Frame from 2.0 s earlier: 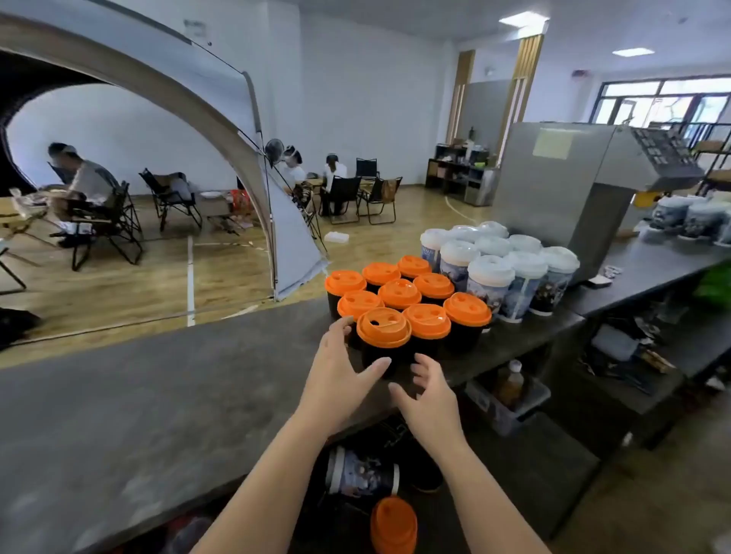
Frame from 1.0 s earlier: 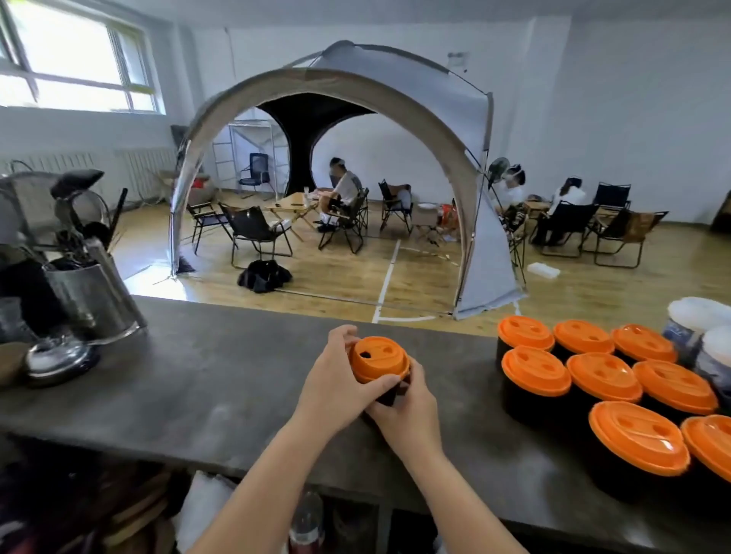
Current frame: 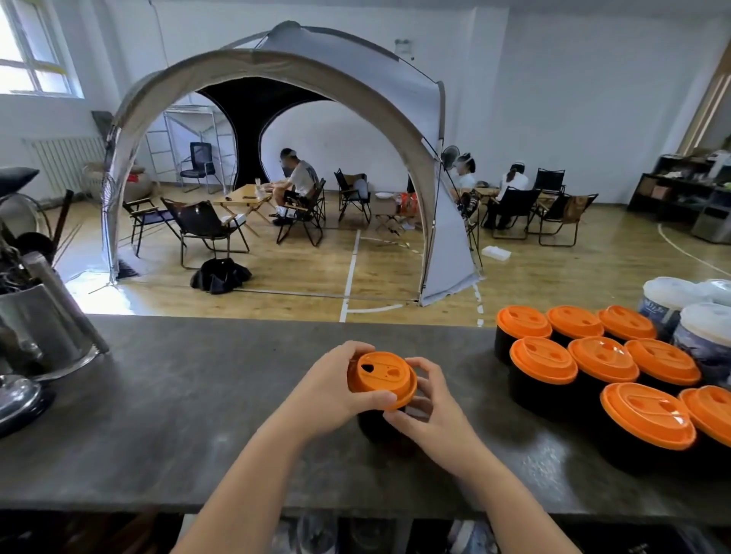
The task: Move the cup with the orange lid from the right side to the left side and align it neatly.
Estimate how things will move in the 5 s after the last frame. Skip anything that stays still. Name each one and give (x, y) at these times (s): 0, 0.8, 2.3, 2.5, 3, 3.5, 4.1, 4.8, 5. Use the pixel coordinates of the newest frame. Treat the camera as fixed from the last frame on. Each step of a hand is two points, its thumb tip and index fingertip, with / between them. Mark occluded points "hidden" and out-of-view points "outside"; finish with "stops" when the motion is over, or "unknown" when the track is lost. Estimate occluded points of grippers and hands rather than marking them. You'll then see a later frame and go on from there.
black cup with orange lid: (383, 393) (381, 378) (369, 379) (369, 377) (323, 381) (170, 357) (145, 313) hidden hidden
left hand: (399, 399)/(377, 346) (407, 390)/(366, 326) (378, 386)/(356, 341) (394, 388)/(359, 340) (349, 398)/(306, 340) (206, 376)/(174, 339) (184, 327)/(132, 310) (527, 383)/(530, 365) (574, 378)/(556, 338)
right hand: (380, 417)/(400, 363) (354, 407)/(390, 341) (346, 409)/(381, 344) (349, 406)/(385, 348) (308, 417)/(355, 349) (190, 418)/(234, 352) (262, 411)/(258, 381) (577, 431)/(590, 412) (543, 413)/(580, 388)

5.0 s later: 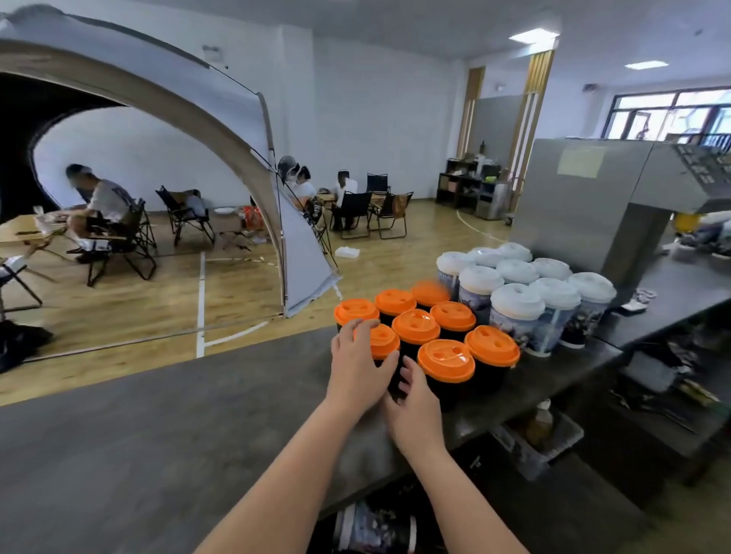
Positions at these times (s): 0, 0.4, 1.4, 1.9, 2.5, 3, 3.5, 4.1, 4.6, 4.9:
black cup with orange lid: (382, 350) (368, 356) (181, 440) (181, 444) (180, 443) (176, 448) (174, 451) (150, 466) (142, 470) (8, 502)
left hand: (394, 351)/(377, 321) (373, 347)/(344, 320) (177, 444)/(145, 391) (183, 445)/(150, 399) (188, 442)/(147, 396) (187, 447)/(151, 404) (178, 474)/(173, 397) (140, 479)/(121, 432) (130, 473)/(105, 424) outside
right hand: (378, 389)/(402, 357) (354, 375)/(382, 347) (141, 496)/(176, 409) (135, 510)/(162, 427) (136, 498)/(170, 410) (130, 517)/(170, 420) (125, 521)/(161, 433) (140, 479)/(150, 416) (120, 487)/(139, 421) outside/(18, 450)

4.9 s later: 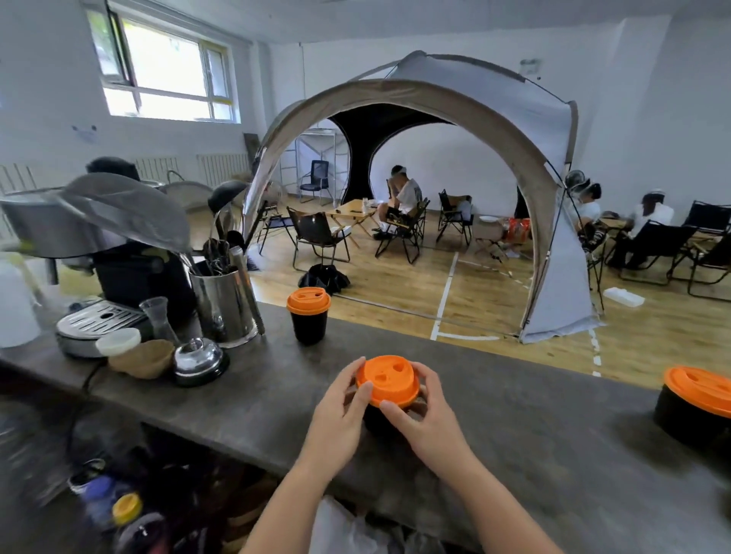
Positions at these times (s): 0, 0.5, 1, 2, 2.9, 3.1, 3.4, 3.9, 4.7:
black cup with orange lid: (387, 393) (300, 344) (296, 338) stops
black cup with orange lid: outside outside outside outside outside outside (634, 445) (503, 398) (503, 399)
left hand: (372, 381)/(367, 356) (277, 324)/(281, 315) (274, 317)/(283, 310) (484, 375)/(503, 373) outside outside (545, 402)/(548, 395) (453, 374)/(465, 356) (453, 368)/(466, 362)
right hand: (377, 404)/(402, 364) (289, 364)/(314, 322) (285, 355)/(314, 322) (549, 435)/(560, 416) outside outside (624, 443)/(609, 435) (509, 391)/(500, 376) (493, 392)/(499, 371)

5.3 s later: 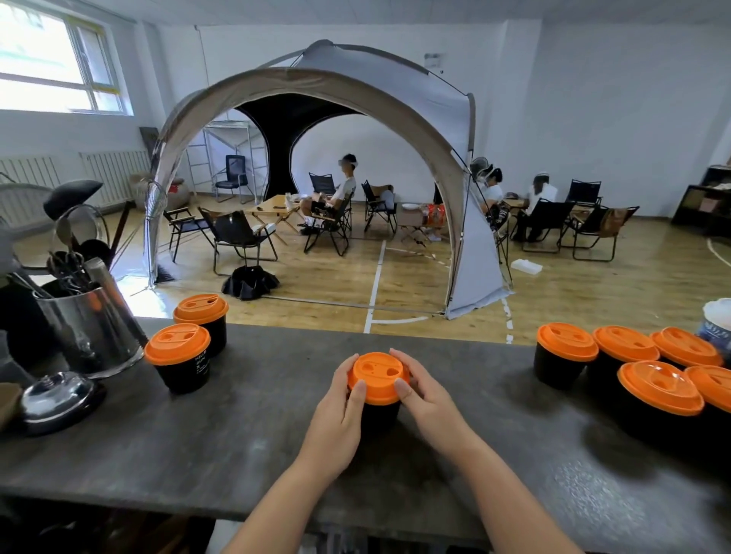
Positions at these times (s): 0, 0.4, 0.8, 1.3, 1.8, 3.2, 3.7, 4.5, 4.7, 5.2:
black cup with orange lid: (378, 390) (379, 390) (379, 391) (378, 390) (376, 394) (123, 404) (119, 405) (137, 404) stops
left hand: (364, 379)/(360, 354) (359, 377)/(361, 356) (357, 378)/(360, 355) (358, 374)/(365, 357) (352, 375)/(360, 356) (137, 409)/(104, 389) (120, 407)/(84, 392) (290, 379)/(300, 367) (410, 387)/(421, 379) (566, 348)/(537, 333)
right hand: (386, 375)/(387, 352) (370, 393)/(389, 349) (368, 396)/(389, 352) (364, 397)/(394, 354) (366, 397)/(395, 350) (164, 384)/(172, 373) (155, 393)/(167, 377) (336, 372)/(337, 360) (485, 391)/(483, 378) (590, 393)/(604, 378)

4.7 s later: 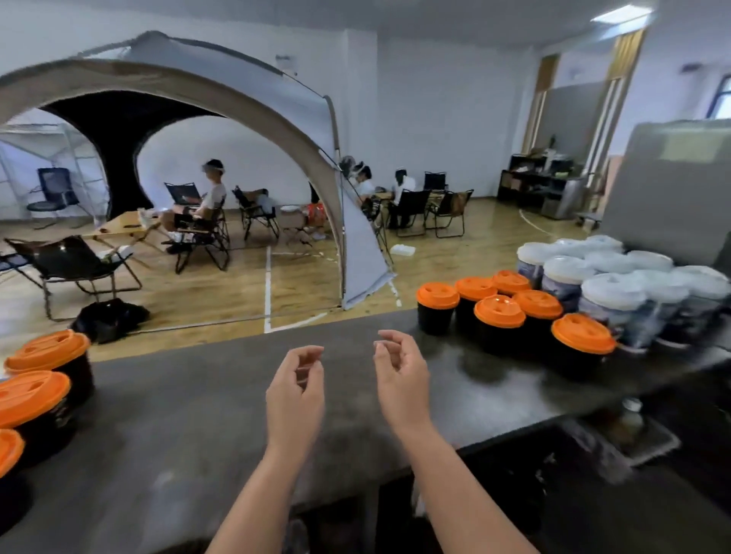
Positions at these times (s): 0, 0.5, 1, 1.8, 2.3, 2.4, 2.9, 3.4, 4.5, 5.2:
black cup with orange lid: (436, 307) (436, 307) (426, 311) (273, 373) (269, 381) (269, 380) (272, 383) (275, 384) (263, 392) (266, 396)
left hand: (316, 364)/(324, 353) (434, 299)/(413, 294) (406, 285)/(411, 294) (244, 364)/(249, 353) (237, 372)/(248, 354) (236, 369)/(248, 354) (253, 373)/(246, 351) (254, 379)/(250, 353) (261, 387)/(240, 368) (248, 386)/(247, 363)
right hand: (380, 347)/(376, 337) (456, 329)/(463, 316) (413, 326)/(442, 299) (276, 395)/(281, 338) (258, 391)/(269, 343) (257, 390)/(270, 343) (275, 384)/(275, 347) (265, 383)/(273, 349) (270, 381)/(268, 352) (267, 387)/(268, 357)

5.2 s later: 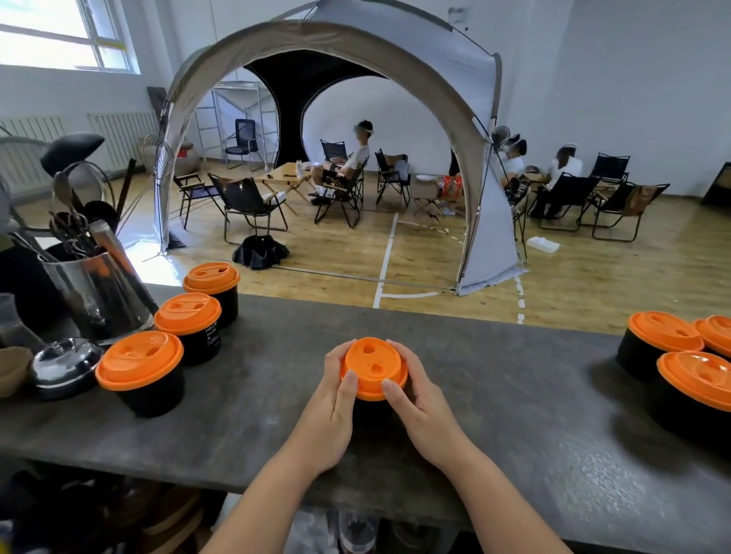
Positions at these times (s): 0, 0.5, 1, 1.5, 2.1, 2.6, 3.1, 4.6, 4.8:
black cup with orange lid: (372, 380) (364, 385) (366, 378) (301, 363) (275, 341) (280, 344) (275, 342) (256, 294) (252, 290)
left hand: (358, 368)/(362, 342) (379, 389)/(353, 338) (389, 388)/(361, 333) (311, 352)/(284, 320) (249, 345)/(257, 326) (263, 346)/(263, 325) (254, 350)/(255, 328) (251, 321)/(242, 302) (254, 319)/(269, 308)
right hand: (377, 378)/(383, 343) (365, 415)/(381, 352) (343, 410)/(377, 338) (284, 381)/(317, 321) (272, 360)/(294, 300) (282, 367)/(302, 306) (268, 364)/(296, 311) (264, 317)/(294, 278) (290, 326)/(304, 299)

